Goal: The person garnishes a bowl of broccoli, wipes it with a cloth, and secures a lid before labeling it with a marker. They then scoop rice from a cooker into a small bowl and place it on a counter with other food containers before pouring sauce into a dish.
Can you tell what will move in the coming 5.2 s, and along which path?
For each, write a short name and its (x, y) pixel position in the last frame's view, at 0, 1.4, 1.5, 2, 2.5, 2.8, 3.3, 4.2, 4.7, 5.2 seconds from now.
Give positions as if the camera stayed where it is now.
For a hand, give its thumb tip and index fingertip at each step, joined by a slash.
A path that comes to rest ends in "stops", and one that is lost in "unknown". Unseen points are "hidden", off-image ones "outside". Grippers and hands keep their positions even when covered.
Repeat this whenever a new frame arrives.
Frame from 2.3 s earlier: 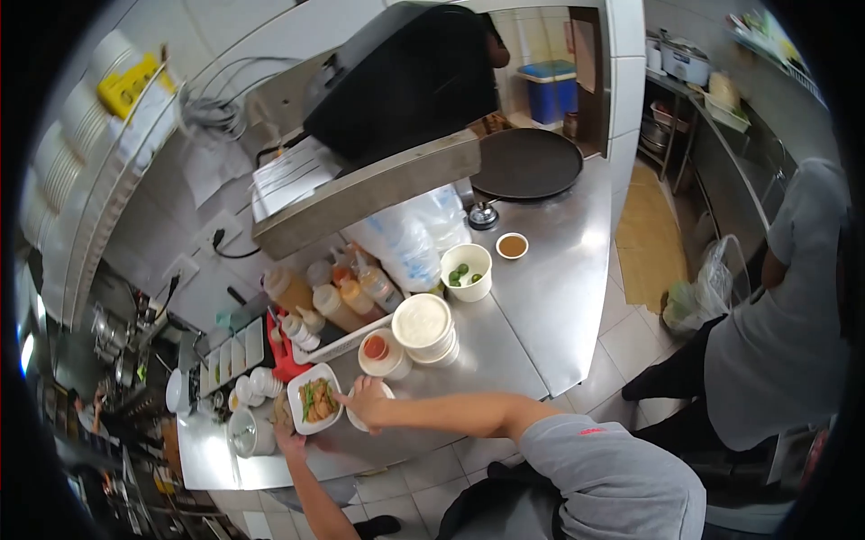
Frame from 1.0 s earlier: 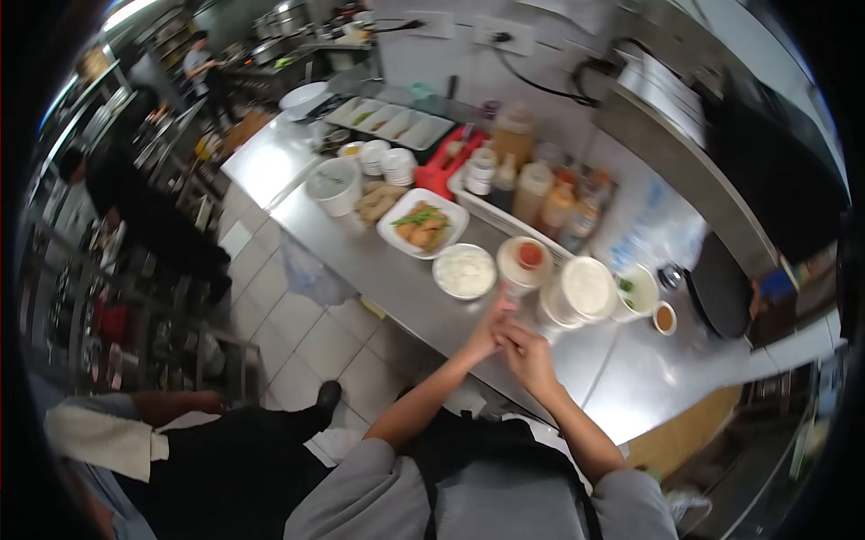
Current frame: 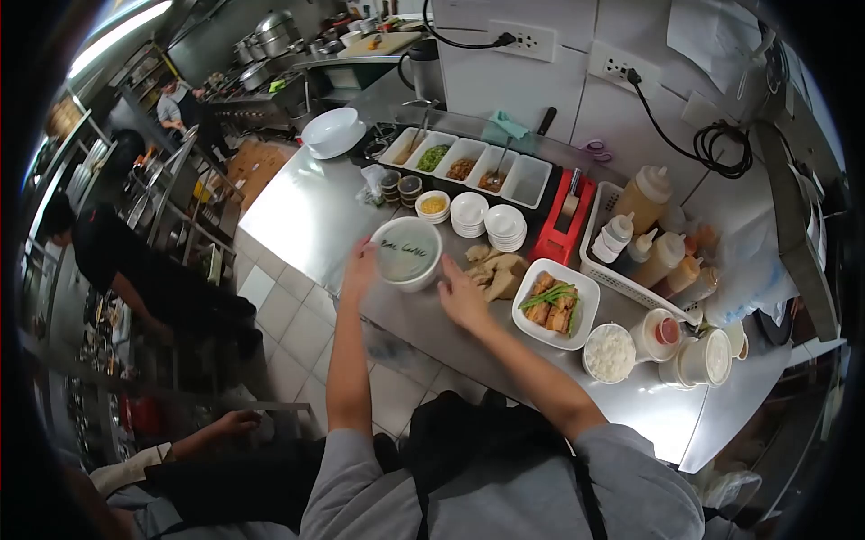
beige wiping cloth: (496, 270) (400, 336) (410, 316) (419, 304) stops
left hand: (375, 241)/(372, 234) (357, 289)/(360, 261) (346, 288)/(349, 262) (253, 328)/(251, 319) (191, 286)/(196, 283) (151, 213)/(154, 210) (142, 185)/(144, 183) (144, 222)/(143, 226) (135, 218)/(134, 224) (123, 163)/(117, 167)
right hand: (445, 284)/(449, 255) (384, 292)/(385, 313) (388, 284)/(396, 299) (272, 301)/(286, 314) (202, 279)/(206, 280) (192, 233)/(198, 234) (166, 194)/(169, 194) (68, 211)/(65, 211) (55, 215)/(55, 215) (99, 148)/(96, 162)

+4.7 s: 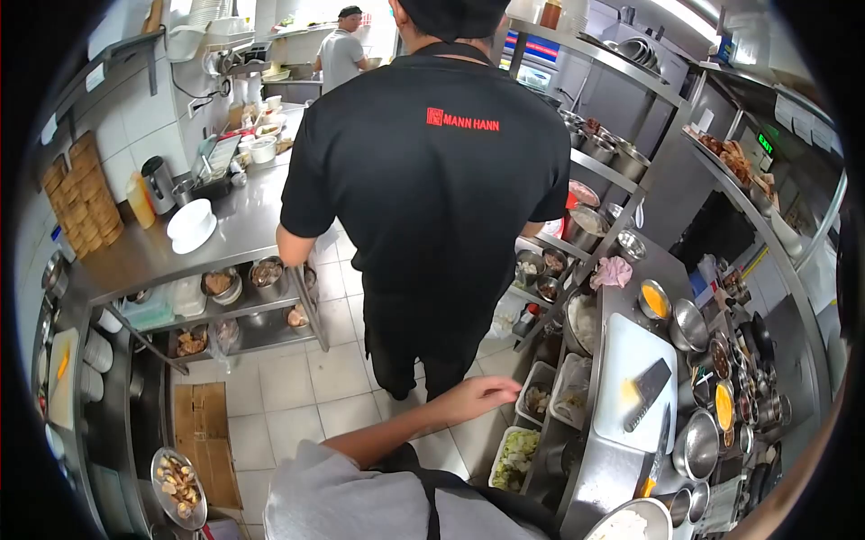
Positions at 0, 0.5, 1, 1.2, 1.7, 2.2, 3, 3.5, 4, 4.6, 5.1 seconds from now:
white square empty bowl: hidden (591, 95) (228, 241) (230, 235) (253, 211) (310, 174) (304, 142) (308, 129) (300, 134) (305, 100) (271, 100)
beige wiping cloth: (284, 145) (284, 145) (284, 145) (284, 145) (284, 145) (284, 145) (292, 132) (294, 129) (274, 143) stops
left hand: (510, 396)/(520, 388) (401, 303)/(427, 241) (212, 271)/(201, 246) (213, 258)/(200, 234) (228, 220)/(239, 222) (290, 178)/(296, 182) (291, 141)/(291, 153) (297, 127)/(294, 137) (295, 130)/(295, 140) (297, 100)/(297, 107) (298, 112)/(294, 120)

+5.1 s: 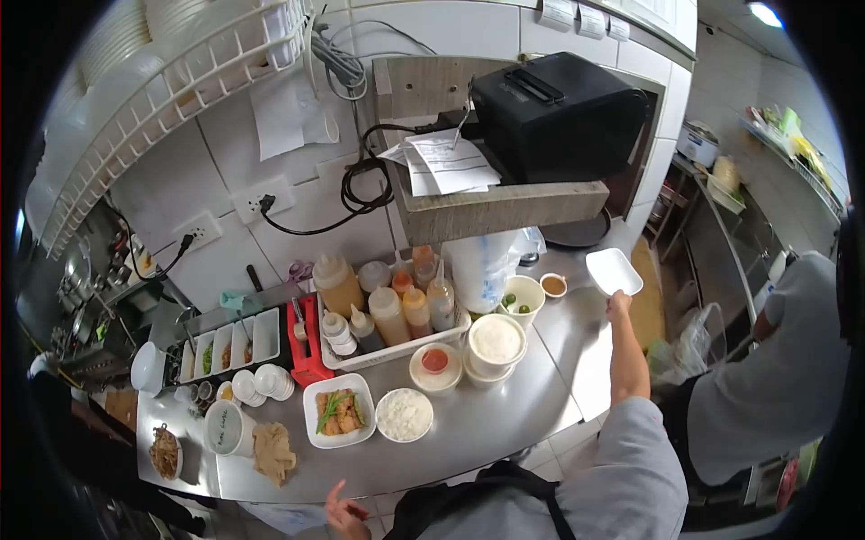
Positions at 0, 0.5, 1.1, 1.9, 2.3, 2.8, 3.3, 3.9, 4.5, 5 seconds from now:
white square empty bowl: (614, 273) (602, 268) (595, 265) stops
small white sauce dish: hidden hidden hidden hidden hidden hidden (241, 386) (260, 379) (241, 424) (248, 446)
left hand: (326, 498)/(344, 483) (370, 539)/(373, 519) (345, 522)/(360, 507) (231, 512)/(231, 504) (175, 480)/(177, 482) (170, 473)/(177, 472) (207, 391)/(207, 391) (229, 375)/(226, 377) (224, 420)/(220, 417) (235, 442)/(227, 436)
right hand: (618, 288)/(612, 289) (604, 278)/(604, 283) (610, 388)/(603, 408) (331, 502)/(327, 500) (257, 478)/(256, 466) (264, 476)/(258, 468) (236, 369)/(239, 366) (260, 368)/(263, 359) (231, 413)/(240, 414) (330, 504)/(341, 487)

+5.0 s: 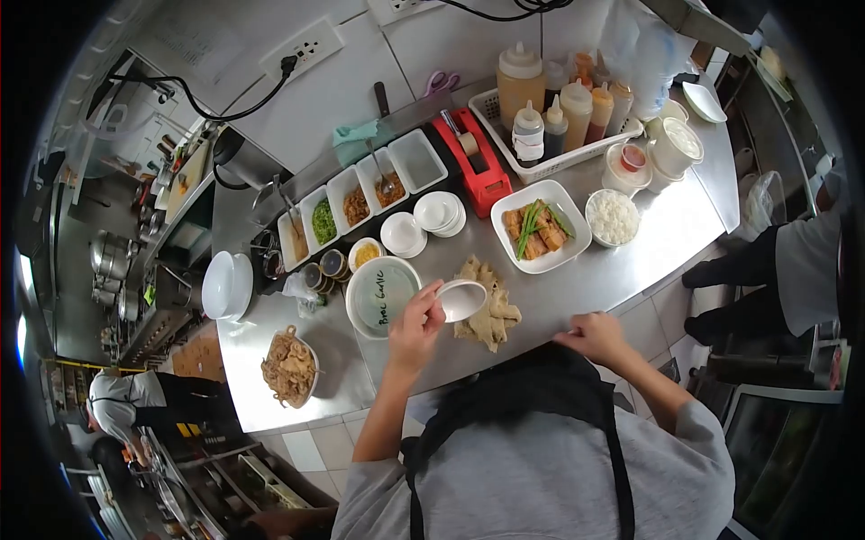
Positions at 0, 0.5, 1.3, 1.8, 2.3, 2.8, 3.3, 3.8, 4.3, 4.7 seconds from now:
beige wiping cloth: (487, 308) (471, 298) stops
small white sauce dish: (459, 300) (369, 312) (291, 270) (301, 247) (312, 241) (366, 248) (476, 311) (483, 322) (524, 327) (556, 331)
squeeze bottle of orange sauce: (574, 115) (574, 115) (574, 115) (574, 115) (574, 115) (574, 115) (573, 118) (641, 99) (735, 297) (724, 299)
left hand: (441, 300)/(433, 295) (343, 314)/(342, 315) (273, 277)/(273, 276) (284, 253)/(285, 253) (294, 248)/(297, 245) (340, 255)/(341, 249) (452, 312)/(449, 304) (460, 322)/(457, 314) (507, 316)/(505, 309) (544, 322)/(541, 313)
right hand: (558, 345)/(563, 320) (487, 312)/(487, 304) (319, 217)/(321, 217) (296, 235)/(293, 232) (307, 229)/(304, 216) (505, 114)/(498, 103) (570, 124)/(584, 85) (639, 110)/(688, 77) (766, 316)/(775, 314) (753, 314)/(771, 320)

